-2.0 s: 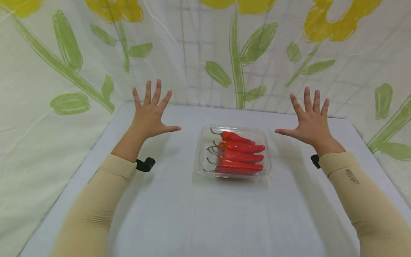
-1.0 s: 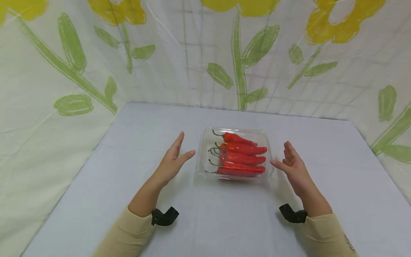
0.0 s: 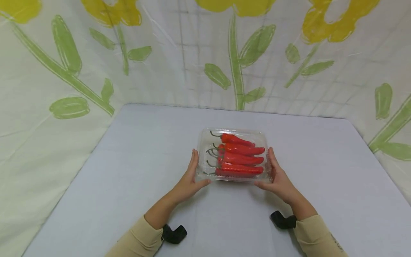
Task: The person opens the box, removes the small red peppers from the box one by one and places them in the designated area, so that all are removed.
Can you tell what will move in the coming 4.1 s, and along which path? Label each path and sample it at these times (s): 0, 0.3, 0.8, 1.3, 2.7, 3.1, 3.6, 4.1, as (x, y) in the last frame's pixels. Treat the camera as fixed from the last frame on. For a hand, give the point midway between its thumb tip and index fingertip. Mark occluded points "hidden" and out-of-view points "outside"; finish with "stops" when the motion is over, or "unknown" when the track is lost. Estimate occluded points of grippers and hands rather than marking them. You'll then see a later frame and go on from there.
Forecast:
left hand: (201, 164) (200, 163) (197, 164) (196, 165) (196, 165) (195, 164) (192, 160) (191, 138)
right hand: (259, 164) (259, 164) (259, 165) (258, 165) (263, 168) (264, 168) (265, 162) (265, 144)

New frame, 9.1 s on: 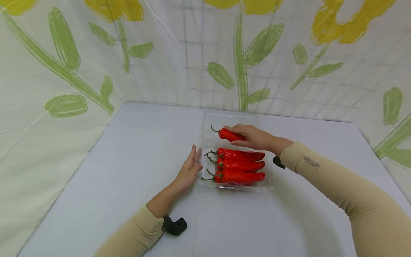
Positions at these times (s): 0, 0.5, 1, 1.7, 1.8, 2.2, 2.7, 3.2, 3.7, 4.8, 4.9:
small red pepper: (233, 136) (241, 133) (245, 131) (261, 123) (264, 122) (276, 121) (278, 121) (272, 126) stops
right hand: (226, 137) (236, 132) (243, 132) (260, 124) (263, 123) (274, 120) (276, 120) (270, 127) (267, 131) (257, 131) (254, 132)

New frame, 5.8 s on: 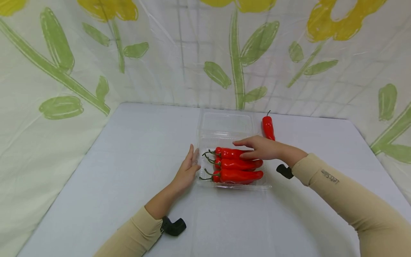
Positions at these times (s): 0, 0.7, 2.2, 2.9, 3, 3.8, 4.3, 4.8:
small red pepper: (238, 153) (237, 152) (239, 145) (257, 130) (259, 129) (278, 126) (285, 124) (290, 124)
right hand: (235, 151) (234, 155) (235, 143) (258, 127) (259, 126) (279, 122) (286, 120) (291, 119)

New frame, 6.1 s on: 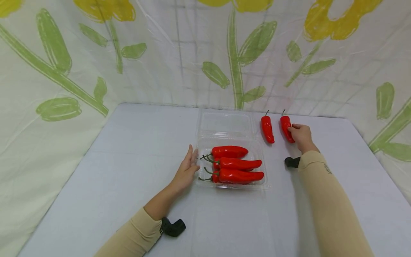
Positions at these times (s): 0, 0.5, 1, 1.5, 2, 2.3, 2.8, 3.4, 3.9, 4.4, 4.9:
small red pepper: (236, 164) (236, 164) (236, 164) (236, 164) (236, 164) (236, 164) (236, 164) (235, 164) (234, 162) (235, 161) (238, 154)
right hand: (289, 126) (291, 119) (279, 117) (267, 124) (251, 140) (240, 148) (234, 158) (226, 164) (222, 161) (224, 157) (230, 151)

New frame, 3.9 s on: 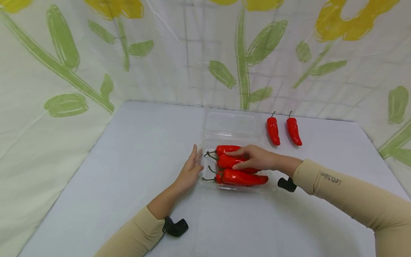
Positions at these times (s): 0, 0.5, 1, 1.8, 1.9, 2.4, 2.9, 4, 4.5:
small red pepper: (240, 163) (240, 162) (243, 155) (258, 150) (261, 149) (272, 146) (282, 139) (316, 136) (321, 129)
right hand: (227, 162) (229, 158) (236, 152) (251, 145) (255, 144) (268, 139) (280, 132) (316, 125) (320, 119)

